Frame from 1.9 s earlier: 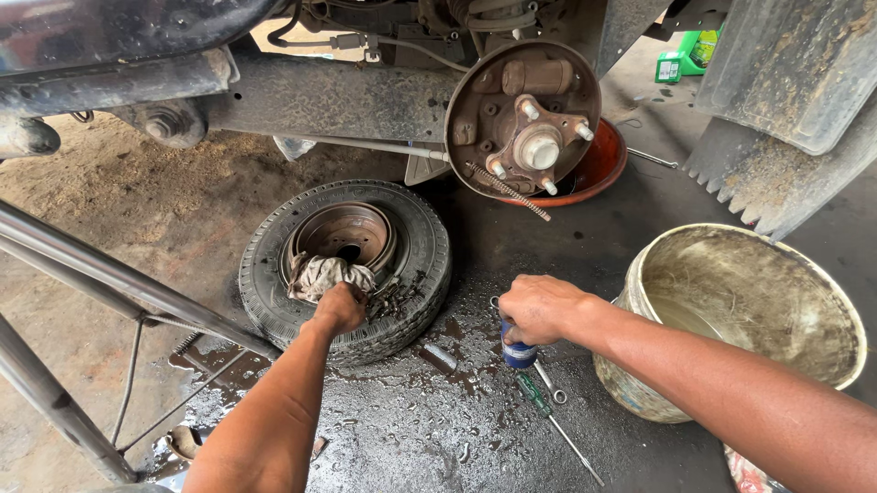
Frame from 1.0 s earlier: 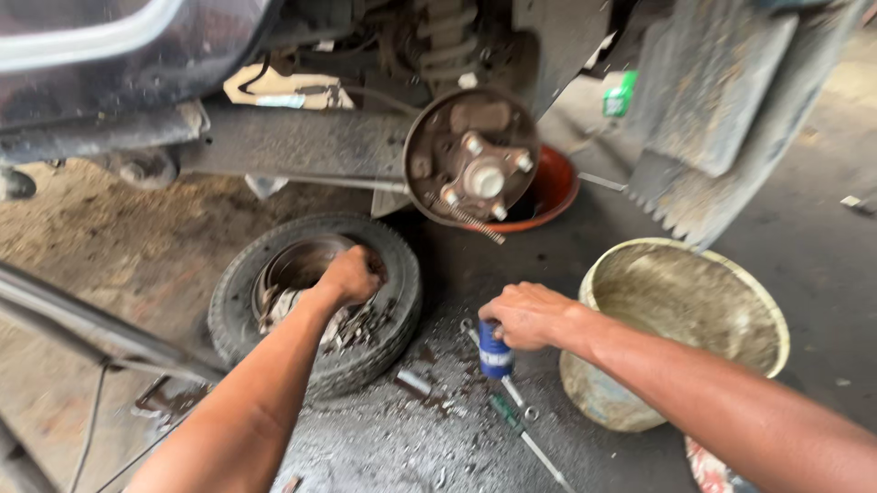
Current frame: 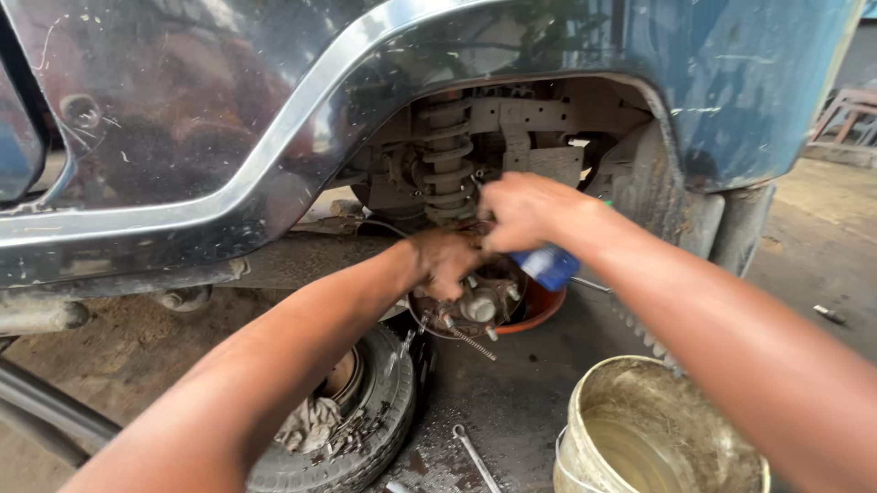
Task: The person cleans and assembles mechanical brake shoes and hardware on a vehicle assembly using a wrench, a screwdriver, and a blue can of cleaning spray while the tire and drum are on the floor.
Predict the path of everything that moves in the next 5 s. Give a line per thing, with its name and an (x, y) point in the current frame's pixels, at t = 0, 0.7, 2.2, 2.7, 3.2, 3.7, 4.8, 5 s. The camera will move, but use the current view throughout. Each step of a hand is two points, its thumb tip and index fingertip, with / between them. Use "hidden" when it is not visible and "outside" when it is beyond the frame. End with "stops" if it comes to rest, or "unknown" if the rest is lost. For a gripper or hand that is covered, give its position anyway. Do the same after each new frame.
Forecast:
blue can: (547, 264) (530, 262) hidden hidden (602, 348) (531, 274) (558, 245) (521, 230)
left hand: (453, 301)/(490, 254) (445, 265)/(483, 250) (484, 322)/(492, 250) (497, 304)/(496, 260) (493, 275)/(497, 234) (448, 277)/(484, 248) (517, 286)/(511, 247) (486, 297)/(499, 247)
right hand: (500, 244)/(505, 231) (487, 252)/(493, 232) (583, 441)/(585, 431) (585, 433)/(582, 428) (588, 316)/(569, 313) (533, 245)/(511, 243) (508, 239)/(520, 232) (481, 240)/(494, 234)

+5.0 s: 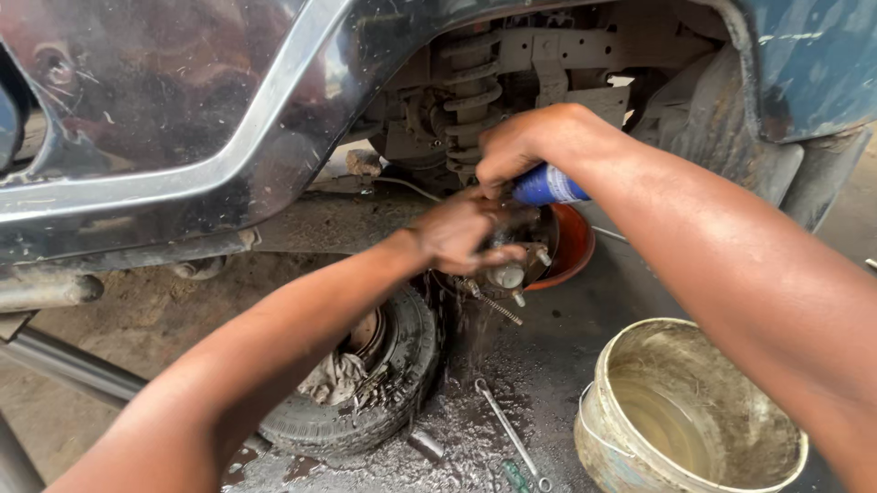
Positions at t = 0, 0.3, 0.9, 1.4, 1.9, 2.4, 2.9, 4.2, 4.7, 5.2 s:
blue can: (551, 185) (575, 242) (624, 334) (621, 347) (617, 358) (615, 368) (586, 343) (534, 375) (535, 376) (532, 385)
dirty grey rag: (333, 378) (333, 378) (333, 378) (354, 349) (502, 313) (466, 381) (456, 373) (467, 360) (479, 365) (476, 370)
left hand: (509, 258)/(524, 203) (453, 242)/(474, 214) (313, 350)/(336, 319) (314, 338)/(321, 332) (436, 284)/(450, 292) (421, 385)/(436, 357) (448, 369)/(461, 346) (467, 330)/(473, 333) (467, 319)/(477, 320) (469, 337)/(469, 344)
right hand: (505, 196)/(519, 189) (539, 213)/(549, 198) (615, 299)/(629, 288) (619, 393)/(619, 385) (599, 400)/(598, 399) (630, 375)/(624, 370) (596, 326)/(575, 315) (506, 347)/(506, 346) (525, 341)/(519, 340) (499, 351)/(501, 349)

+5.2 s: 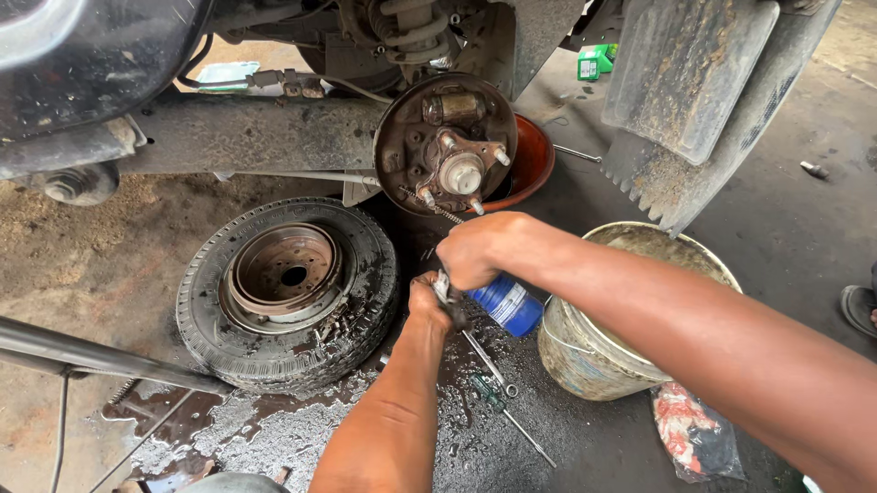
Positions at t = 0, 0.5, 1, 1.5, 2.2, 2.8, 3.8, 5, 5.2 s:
blue can: (506, 303) (490, 297) (527, 301) (540, 259) (582, 288) (621, 315) (621, 315) hidden hidden
dirty grey rag: (447, 292) (445, 268) (455, 303) (446, 290) (503, 239) (443, 108) (483, 109) (511, 161) (507, 204)
left hand: (441, 275)/(442, 281) (434, 263)/(437, 260) (455, 273)/(464, 274) (444, 255)/(452, 262) (484, 224)/(492, 232) (421, 132)/(418, 115) (423, 111)/(437, 115) (420, 123)/(431, 122) (421, 121)/(431, 119)
right hand: (471, 277)/(473, 277) (480, 277)/(478, 277) (487, 289)/(491, 286) (544, 257)/(546, 243) (498, 246)/(498, 220) (456, 123)/(444, 97) (472, 114)/(472, 91) (513, 165)/(512, 137) (511, 188)/(511, 164)

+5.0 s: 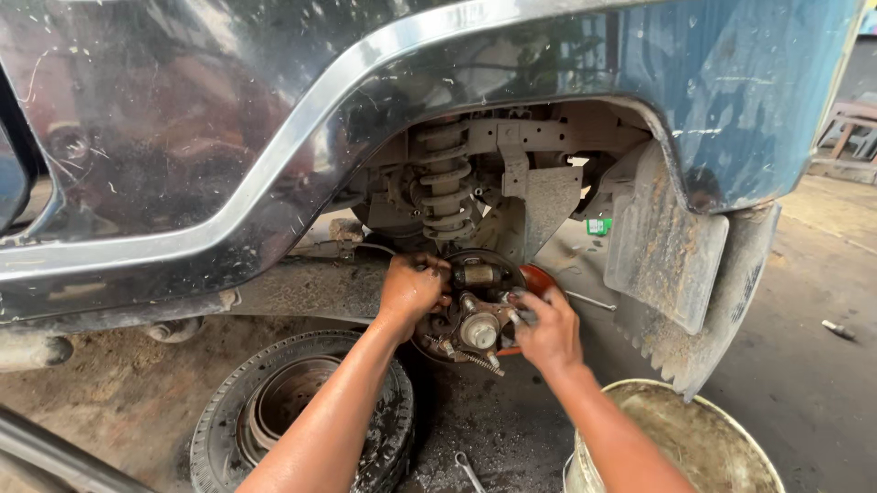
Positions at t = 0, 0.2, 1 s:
dirty grey rag: (519, 307) (516, 344) (516, 290)
right hand: (521, 310)/(520, 286) (519, 329)/(519, 307) (518, 300)/(515, 279)

